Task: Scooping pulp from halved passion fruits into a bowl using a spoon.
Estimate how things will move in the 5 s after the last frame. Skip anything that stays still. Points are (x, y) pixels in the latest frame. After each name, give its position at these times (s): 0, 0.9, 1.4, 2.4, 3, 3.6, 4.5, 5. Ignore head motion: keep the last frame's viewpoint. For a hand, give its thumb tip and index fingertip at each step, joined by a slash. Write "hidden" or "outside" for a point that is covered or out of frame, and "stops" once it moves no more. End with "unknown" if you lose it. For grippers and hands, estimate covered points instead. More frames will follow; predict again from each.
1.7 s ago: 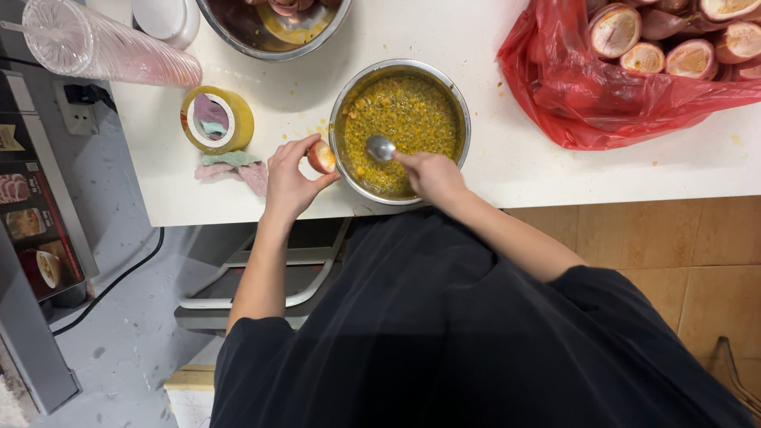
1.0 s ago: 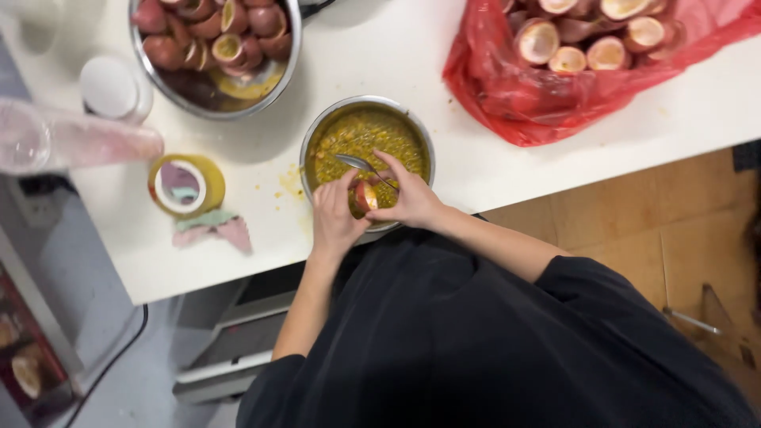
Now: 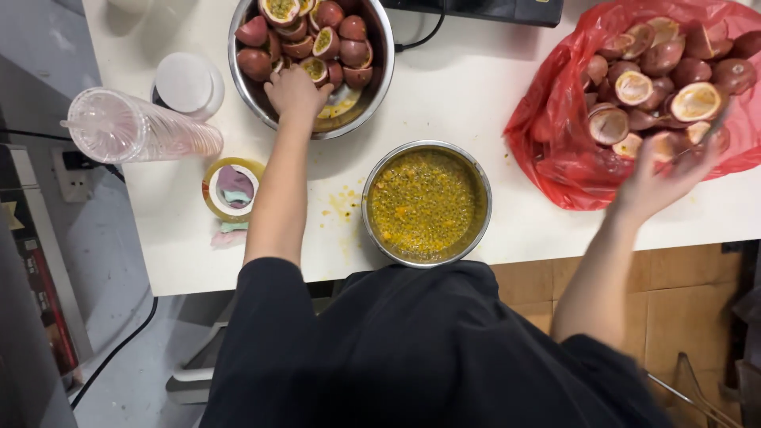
metal spoon: (717, 122) (534, 161) (457, 191) (434, 251) (435, 243) (433, 241) (423, 237) (421, 242)
passion fruit half: hidden hidden (410, 203) (419, 244) (415, 233) (423, 231) (416, 226) (413, 227)
left hand: (330, 85)/(299, 71) (323, 96)/(298, 72) (422, 218)/(406, 177) (413, 216)/(427, 218) (413, 211)/(425, 216) (427, 219)/(434, 225) (415, 206)/(425, 210) (409, 206)/(421, 210)
right hand: (646, 143)/(709, 133) (517, 194)/(539, 171) (461, 234)/(470, 200) (455, 271)/(446, 251) (454, 265)/(442, 249) (449, 255)/(437, 248) (442, 252)/(432, 237) (440, 258)/(431, 242)

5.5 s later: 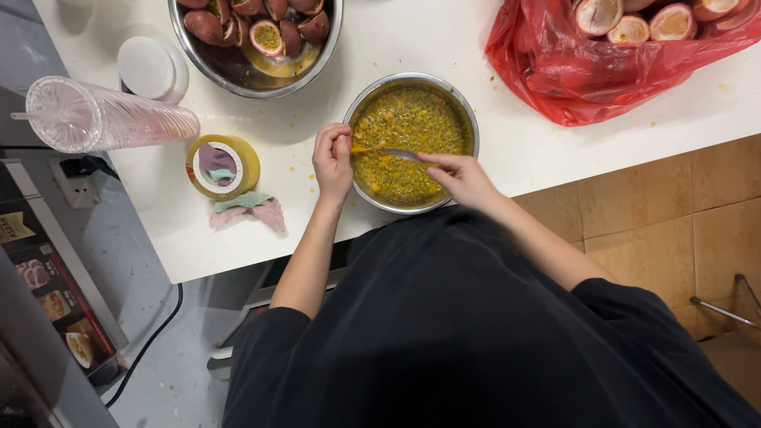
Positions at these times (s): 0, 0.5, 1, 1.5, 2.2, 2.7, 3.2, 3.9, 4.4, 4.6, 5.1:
metal spoon: (407, 156) (371, 165) (394, 130) (460, 97) (550, 53) (485, 83) (407, 117) (429, 146) (424, 136) (421, 136) (404, 139)
passion fruit half: (342, 145) (331, 153) (399, 159) outside outside outside outside outside hidden hidden hidden
passion fruit half: (266, 38) (266, 38) (266, 38) (266, 38) (274, 32) (262, 24) (379, 131) (395, 147) (407, 145) (400, 144) (394, 133)
left hand: (345, 136)/(350, 132) (315, 139)/(325, 132) (372, 140)/(394, 127) (381, 143)/(373, 127) (275, 36)/(262, 14) (284, 43)/(247, 17) (408, 144)/(379, 114) (382, 127)/(397, 127) (386, 124)/(406, 115) (384, 124)/(406, 112) (388, 110)/(405, 110)
right hand: (431, 170)/(420, 154) (391, 177)/(377, 164) (398, 183)/(424, 108) outside (532, 91)/(561, 66) (479, 122)/(496, 90) (418, 156)/(420, 120) (442, 183)/(442, 148) (445, 167)/(438, 138) (445, 164)/(437, 135) (433, 160)/(412, 132)

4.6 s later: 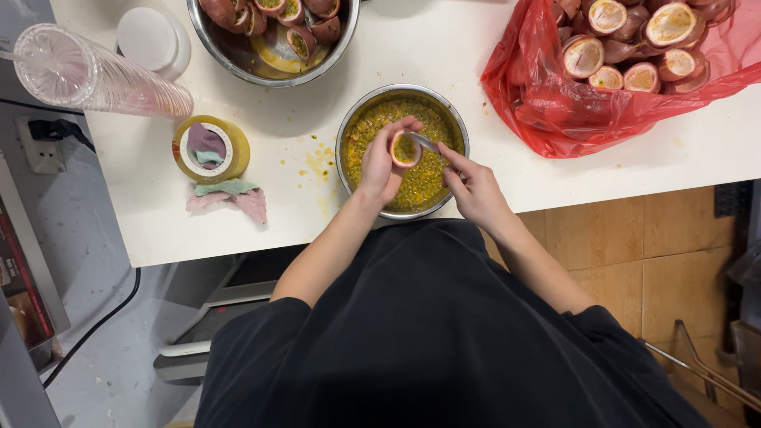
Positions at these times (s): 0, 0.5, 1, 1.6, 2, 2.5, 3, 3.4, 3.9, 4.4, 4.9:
metal spoon: (426, 143) (410, 143) (411, 136) (408, 142) (415, 143) (408, 155) (398, 163) (400, 166) (402, 171) (388, 177) (387, 169)
passion fruit half: (404, 149) (400, 137) (399, 127) (402, 128) (397, 123) (398, 129) (391, 135) (403, 133) (375, 154) (363, 161) (365, 160)
left hand: (390, 128)/(412, 120) (395, 115)/(411, 118) (399, 115)/(412, 117) (396, 120)/(409, 118) (392, 113)/(405, 111) (390, 117)/(402, 117) (377, 121)/(388, 121) (388, 127)/(396, 127) (369, 149)/(372, 145) (350, 150)/(353, 145) (352, 151)/(354, 145)
right hand: (446, 172)/(441, 143) (436, 166)/(419, 138) (434, 160)/(420, 135) (430, 166)/(417, 148) (441, 172)/(423, 160) (431, 169)/(419, 157) (422, 177)/(410, 166) (423, 179)/(413, 177) (426, 185)/(416, 174) (404, 191)/(395, 181) (402, 186)/(394, 174)

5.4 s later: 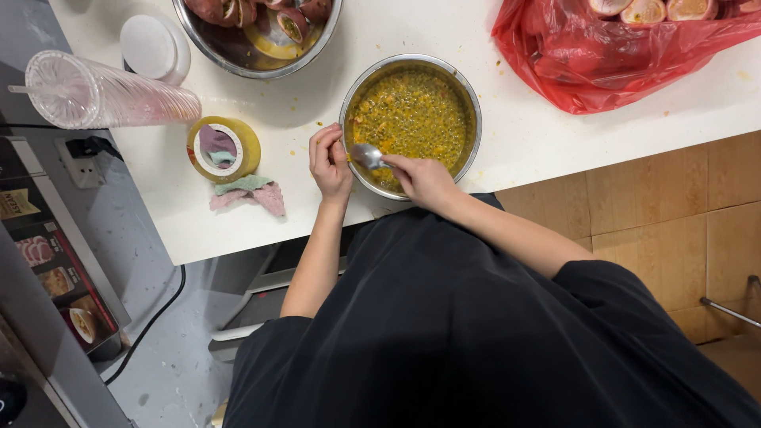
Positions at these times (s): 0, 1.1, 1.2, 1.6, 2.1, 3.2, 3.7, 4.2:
metal spoon: (371, 157) (391, 120) (410, 103) (550, 11) outside (391, 92) (399, 96) (395, 99)
passion fruit half: (337, 152) (349, 140) (380, 140) outside hidden outside stops
passion fruit half: outside outside outside outside outside (369, 103) (382, 106) (386, 111)
left hand: (337, 142)/(340, 133) (360, 149)/(333, 121) (387, 149)/(355, 110) (380, 94)/(366, 67) outside (385, 103)/(357, 74) (393, 109)/(369, 75) (393, 114)/(379, 84)
right hand: (394, 172)/(383, 158) (397, 162)/(400, 127) (398, 167)/(411, 99) outside outside (423, 112)/(415, 97) (427, 117)/(417, 103) (422, 118)/(412, 107)

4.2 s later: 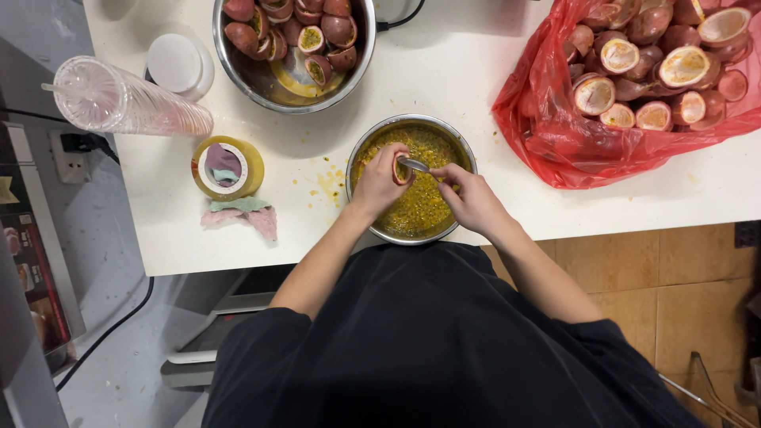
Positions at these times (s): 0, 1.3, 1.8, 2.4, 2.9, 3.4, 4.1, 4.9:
metal spoon: (419, 165) (410, 179) (414, 170) (411, 181) (408, 189) (413, 177) (407, 184) (406, 184)
passion fruit half: (401, 169) (394, 178) (392, 174) (394, 174) (393, 182) (391, 181) (390, 176) (391, 169)
left hand: (412, 175)/(404, 149) (396, 189)/(404, 158) (389, 182)/(405, 157) (395, 186)/(408, 157) (396, 197)/(402, 166) (393, 192)/(403, 163) (390, 179)/(404, 158) (392, 170)/(395, 159)
right hand: (440, 185)/(432, 174) (432, 196)/(421, 185) (434, 189)/(423, 178) (434, 196)/(426, 184) (437, 203)/(422, 194) (434, 193)/(424, 181) (430, 199)/(421, 194) (428, 201)/(419, 191)

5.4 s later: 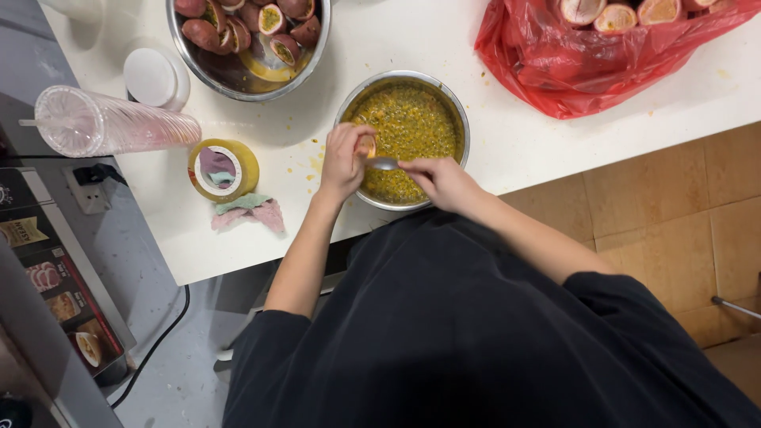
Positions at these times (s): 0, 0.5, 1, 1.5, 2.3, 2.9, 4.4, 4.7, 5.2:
metal spoon: (386, 164) (394, 174) (377, 174) (376, 173) (373, 172) (374, 174) (403, 161) (399, 165) (399, 172)
passion fruit half: (364, 146) (356, 169) (354, 169) (351, 171) (347, 170) (347, 171) (381, 160) stops
left hand: (368, 150)/(372, 135) (383, 185)/(368, 152) (384, 187)/(364, 153) (381, 185)/(361, 152) (376, 181)/(355, 150) (376, 185)/(354, 150) (403, 192)/(397, 135) (398, 193)/(391, 140) (400, 194)/(393, 142)
right hand: (412, 173)/(401, 162) (416, 184)/(405, 174) (397, 188)/(386, 179) (399, 187)/(387, 178) (395, 186)/(383, 176) (400, 187)/(387, 176) (431, 176)/(418, 163) (425, 179)/(412, 168) (421, 179)/(409, 175)

